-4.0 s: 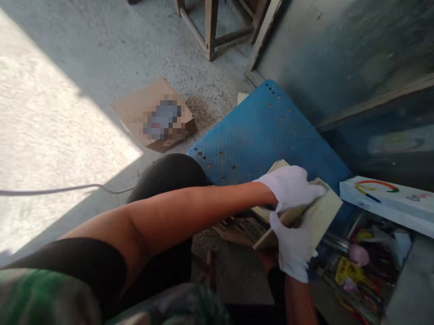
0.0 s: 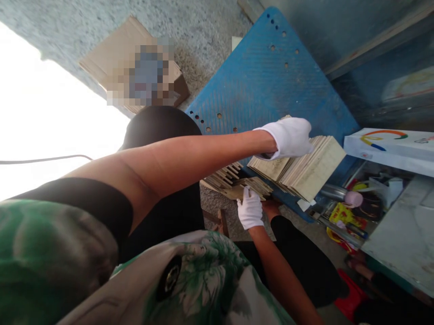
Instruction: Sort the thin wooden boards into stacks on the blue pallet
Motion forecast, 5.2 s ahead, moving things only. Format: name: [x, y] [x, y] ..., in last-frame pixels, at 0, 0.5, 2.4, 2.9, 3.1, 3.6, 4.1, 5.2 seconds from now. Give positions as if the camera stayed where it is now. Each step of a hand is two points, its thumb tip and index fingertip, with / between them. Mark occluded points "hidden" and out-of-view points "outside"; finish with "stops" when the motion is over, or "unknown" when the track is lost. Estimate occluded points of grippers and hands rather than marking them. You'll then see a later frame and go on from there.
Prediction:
thin pale wooden board: [239, 192] [236, 197] [294, 145] [283, 142] [283, 142] [289, 142] stops
thin pale wooden board: hidden hidden hidden hidden hidden [248, 189] [248, 189] [257, 194]
left hand: [309, 148]/[304, 143] [310, 154]/[300, 147] [302, 150]/[287, 146] unknown
right hand: [240, 200]/[248, 187] [241, 200]/[242, 193] [278, 155]/[288, 149] [267, 148]/[291, 150] [266, 149]/[292, 151] [272, 187]/[270, 188] [258, 197]/[262, 194] [262, 203]/[267, 208]

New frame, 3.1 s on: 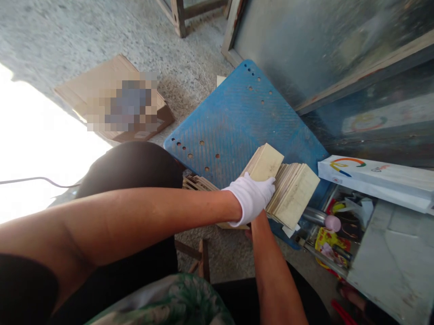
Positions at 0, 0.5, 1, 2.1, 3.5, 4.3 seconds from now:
thin pale wooden board: hidden [228, 226] [228, 226] [236, 230] [277, 177] [268, 173]
right hand: [249, 175]/[273, 177] [256, 216]/[255, 215] [243, 226]/[247, 222] [246, 235]/[252, 240] [278, 180]/[268, 183] [270, 182]/[267, 184]

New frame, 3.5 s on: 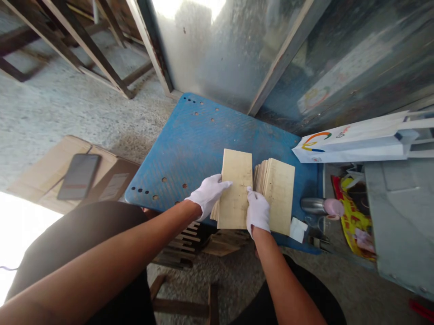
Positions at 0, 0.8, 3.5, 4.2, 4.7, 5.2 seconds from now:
left hand: [235, 185]/[236, 181] [237, 193]/[231, 192] [228, 210]/[224, 197] [213, 264]/[224, 247] [215, 264]/[225, 243] [216, 262]/[226, 240]
right hand: [248, 188]/[245, 194] [244, 192]/[247, 195] [240, 212]/[240, 212] [269, 218]/[265, 218] [284, 219]/[280, 221] [289, 220]/[291, 233]

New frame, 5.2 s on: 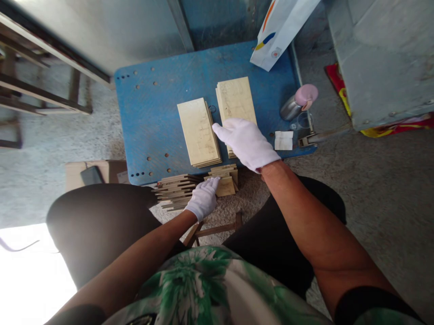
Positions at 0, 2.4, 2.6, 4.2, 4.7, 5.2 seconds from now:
thin pale wooden board: [222, 186] [203, 153] [198, 153] [199, 130] stops
right hand: [212, 125]/[222, 135] [208, 132]/[211, 147] [203, 132]/[207, 146] [226, 94]/[217, 108] unknown

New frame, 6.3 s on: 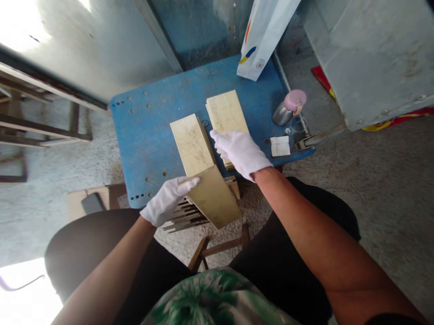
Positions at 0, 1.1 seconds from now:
thin pale wooden board: [213, 196] [188, 155]
left hand: [199, 181]/[204, 182] [172, 147]/[183, 148]

